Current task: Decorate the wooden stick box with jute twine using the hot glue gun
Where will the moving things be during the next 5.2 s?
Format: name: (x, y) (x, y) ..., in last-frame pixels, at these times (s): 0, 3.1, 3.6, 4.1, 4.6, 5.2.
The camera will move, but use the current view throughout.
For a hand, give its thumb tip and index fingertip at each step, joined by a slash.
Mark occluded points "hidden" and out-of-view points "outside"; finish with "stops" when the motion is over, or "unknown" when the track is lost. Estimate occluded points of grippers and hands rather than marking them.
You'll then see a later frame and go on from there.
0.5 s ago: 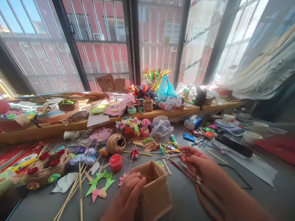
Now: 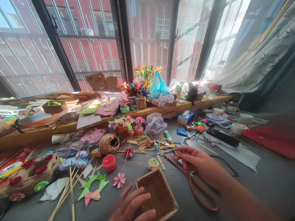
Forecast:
ball of jute twine: (109, 144) (109, 143) (110, 142) (111, 133) (103, 122) (92, 120)
loose strand of jute twine: (170, 151) hidden hidden (188, 195) stops
left hand: (143, 220)/(152, 211) (114, 157)/(116, 150) (108, 152)/(112, 148) (102, 144)/(106, 144) (98, 134)/(98, 134) (90, 135)/(89, 134)

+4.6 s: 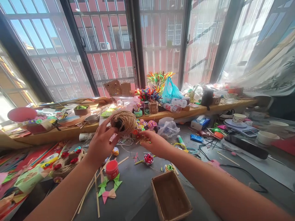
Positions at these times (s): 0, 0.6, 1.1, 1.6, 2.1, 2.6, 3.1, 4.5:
ball of jute twine: (124, 123) (115, 121) (111, 119) (116, 125) (127, 125) (114, 129) (114, 133) (132, 142)
red and white craft rose: (148, 159) (148, 159) (148, 159) (149, 144) hidden hidden hidden hidden
left hand: (119, 133)/(119, 133) (114, 133)/(112, 132) (112, 134)/(108, 133) (114, 140)/(112, 139) (126, 134)/(122, 133) (107, 133)/(111, 133) (112, 136)/(109, 136) (135, 140)/(133, 136)
right hand: (140, 144)/(137, 134) (154, 116)/(150, 123) (146, 146)/(144, 140) (147, 149)/(146, 144) (122, 156)/(121, 142) (141, 130)/(140, 130) (181, 92)/(183, 100) (170, 130)/(170, 128)

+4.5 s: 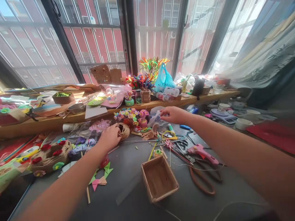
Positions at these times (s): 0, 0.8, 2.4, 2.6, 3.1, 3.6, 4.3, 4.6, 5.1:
twine-covered wooden stick box: (159, 179) (156, 174) (125, 179) (126, 179) (128, 180) (122, 171) (135, 167) (135, 176) (136, 174)
loose strand of jute twine: (226, 206) (226, 206) (226, 206) (226, 206) (226, 206) (226, 206) (137, 179) (137, 185) (136, 186)
pink paper flower on a stem: (169, 144) (169, 144) (163, 137) (162, 136) (153, 138) (165, 137) (184, 136) stops
left hand: (125, 130)/(123, 126) (145, 190)/(146, 189) (116, 198)/(113, 196) (117, 196)/(115, 195) (118, 197)/(115, 197) (114, 188)/(112, 181) (130, 170)/(128, 159) (128, 173)/(131, 163) (130, 193)/(127, 174)
right hand: (160, 119)/(161, 117) (189, 180)/(181, 171) (167, 127)/(165, 127) (166, 129)/(163, 129) (162, 128)/(161, 127) (167, 118)/(167, 115) (143, 187)/(140, 189) (147, 194)/(145, 203) (142, 199)/(140, 211)

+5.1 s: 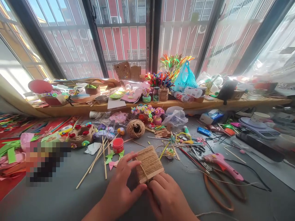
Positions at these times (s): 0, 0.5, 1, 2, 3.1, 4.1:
loose strand of jute twine: (146, 176) (144, 178) (150, 173) (142, 143) (152, 164) (153, 169)
left hand: (142, 178)/(140, 162) (139, 180)/(143, 175) (139, 182)/(145, 179) (136, 182)/(141, 177) (139, 179)/(141, 178) (148, 171)/(143, 174)
right hand: (151, 187)/(149, 196) (153, 189)/(150, 199) (157, 168)/(157, 173) (147, 148)/(144, 149) (160, 172)/(153, 175) (160, 178)/(156, 183)

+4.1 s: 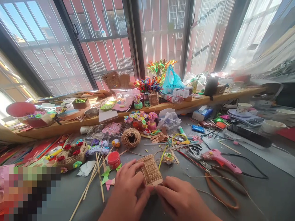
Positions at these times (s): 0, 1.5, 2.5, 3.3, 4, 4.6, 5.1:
twine-covered wooden stick box: (150, 171) (151, 175) (148, 180) (153, 157) (151, 156) (153, 160) (150, 159)
loose strand of jute twine: (153, 182) (154, 166) (153, 181) (155, 160) (152, 158) (158, 157) (145, 153)
left hand: (148, 185)/(143, 190) (148, 183)/(144, 191) (140, 205)/(128, 168) (148, 170)/(146, 146) (148, 168)/(142, 146) (150, 170)/(144, 147) (138, 155)/(141, 150)
right hand: (161, 191)/(158, 198) (150, 156)/(153, 159) (152, 157)/(155, 161) (161, 145)/(162, 146) (156, 144)/(157, 145) (159, 151)/(158, 152) (151, 157)/(149, 160)

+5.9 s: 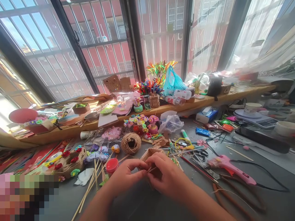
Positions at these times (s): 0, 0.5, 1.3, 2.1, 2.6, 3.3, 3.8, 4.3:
twine-covered wooden stick box: (151, 161) (153, 163) (148, 164) (148, 162) (148, 162) (144, 162) (143, 163) (143, 164)
loose strand of jute twine: (150, 169) (150, 168) (143, 160) (144, 166) (144, 164) (146, 157) (141, 161) (133, 162)
left hand: (149, 172)/(150, 172) (152, 174)/(148, 176) (140, 157)/(137, 162) (137, 153)/(136, 158) (137, 151)/(136, 156) (139, 145)/(135, 151) unknown
right hand: (151, 174)/(146, 169) (149, 172)/(149, 171) (155, 171)/(147, 169) (160, 181)/(149, 178) (160, 180)/(150, 176) (160, 179)/(151, 168) (153, 185)/(146, 170) (135, 194)/(134, 173)

